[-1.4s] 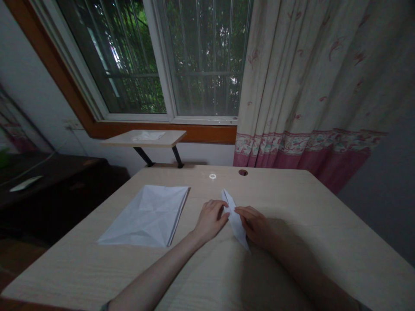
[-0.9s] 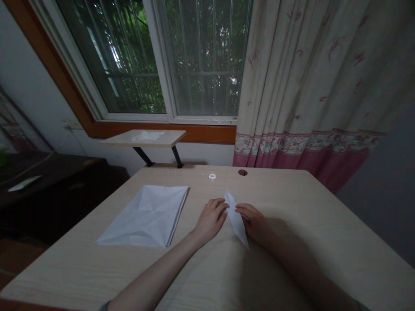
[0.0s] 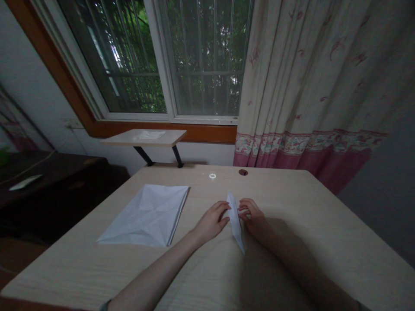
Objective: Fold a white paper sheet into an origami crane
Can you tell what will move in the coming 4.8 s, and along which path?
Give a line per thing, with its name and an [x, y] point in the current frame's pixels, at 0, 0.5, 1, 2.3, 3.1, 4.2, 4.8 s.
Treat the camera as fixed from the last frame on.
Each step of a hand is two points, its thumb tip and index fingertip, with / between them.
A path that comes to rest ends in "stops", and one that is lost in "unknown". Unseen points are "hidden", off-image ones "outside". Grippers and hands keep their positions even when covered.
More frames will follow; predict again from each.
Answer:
left hand: [227, 219]/[233, 210] [226, 220]/[235, 211] [226, 219]/[236, 212] [226, 220]/[235, 214] [226, 221]/[232, 212] [232, 219]/[233, 214] [228, 217]/[229, 202]
right hand: [243, 213]/[238, 208] [240, 216]/[234, 217] [242, 215]/[238, 217] [249, 224]/[239, 218] [239, 218]/[233, 220] [240, 218]/[238, 216] [241, 214]/[238, 202]

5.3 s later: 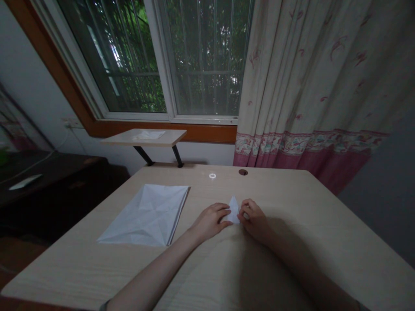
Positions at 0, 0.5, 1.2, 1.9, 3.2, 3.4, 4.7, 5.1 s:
left hand: [231, 223]/[233, 213] [232, 219]/[232, 213] [232, 220]/[235, 210] [232, 212]/[229, 207] stops
right hand: [241, 213]/[240, 217] [241, 210]/[241, 219] [241, 210]/[244, 219] [242, 211]/[240, 217] [241, 216]/[231, 211] [238, 218]/[230, 214] [241, 220]/[236, 213] [238, 218]/[235, 213]

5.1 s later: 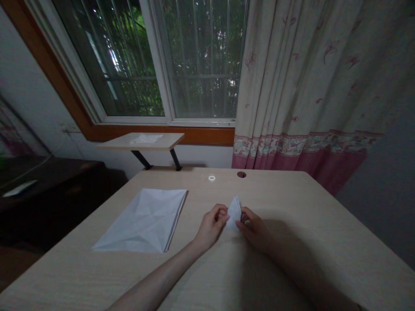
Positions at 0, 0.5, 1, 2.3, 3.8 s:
left hand: [230, 216]/[228, 214] [228, 216]/[223, 213] [231, 218]/[232, 217] [231, 217]/[232, 221] [227, 212]/[223, 212]
right hand: [237, 222]/[234, 217] [236, 224]/[230, 211] [235, 226]/[231, 209] [238, 218]/[236, 219] [243, 213]/[246, 219]

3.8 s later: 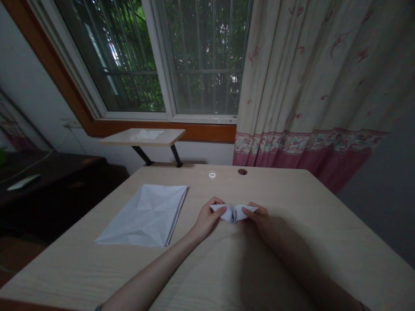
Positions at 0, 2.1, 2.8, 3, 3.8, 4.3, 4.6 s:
white origami crane: [233, 213] [231, 206] [230, 205] [232, 207] stops
left hand: [227, 208]/[223, 208] [213, 199]/[212, 194] [223, 206]/[225, 205] [224, 206]/[226, 206] [221, 209]/[227, 198] [220, 209]/[225, 204] [218, 211]/[224, 208]

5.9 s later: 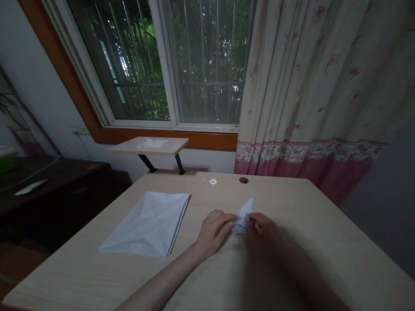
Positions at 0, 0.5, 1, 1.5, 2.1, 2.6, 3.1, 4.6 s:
white origami crane: [243, 219] [260, 206] [276, 203] [282, 202] [284, 202] stops
creased white paper sheet: [151, 222] [151, 222] [151, 222] [151, 222] [151, 222] [151, 222] [151, 222] [161, 217]
left hand: [232, 224]/[237, 220] [249, 210]/[250, 211] [269, 199]/[265, 200] [274, 196]/[270, 194] [265, 193]/[263, 192] [237, 197]/[236, 194] [169, 196]/[169, 191] [141, 206]/[145, 198]
right hand: [249, 221]/[246, 224] [267, 208]/[265, 208] [285, 203]/[284, 202] [290, 201]/[289, 198] [295, 198]/[294, 191] [262, 210]/[258, 204] [212, 213]/[206, 209] [185, 213]/[183, 216]

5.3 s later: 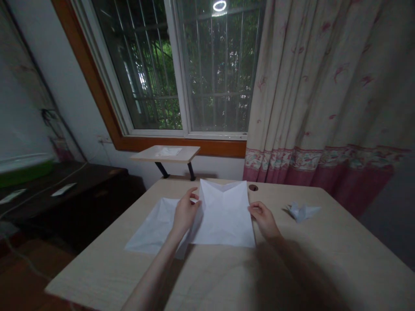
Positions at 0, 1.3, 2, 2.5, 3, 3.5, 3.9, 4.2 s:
creased white paper sheet: [223, 214] [246, 230] [248, 233] [248, 241] [248, 242] stops
left hand: [199, 202]/[197, 189] [220, 220]/[220, 205] [209, 207]/[220, 209] [211, 209]/[227, 219] [232, 229]/[237, 232] [238, 240]/[243, 241] [242, 246]/[245, 241] [242, 249]/[246, 232]
right hand: [248, 206]/[250, 210] [274, 229]/[274, 204] [291, 213]/[271, 219] [288, 219]/[271, 235] [266, 234]/[258, 234] [259, 247]/[252, 241] [260, 251]/[251, 237] [260, 254]/[250, 233]

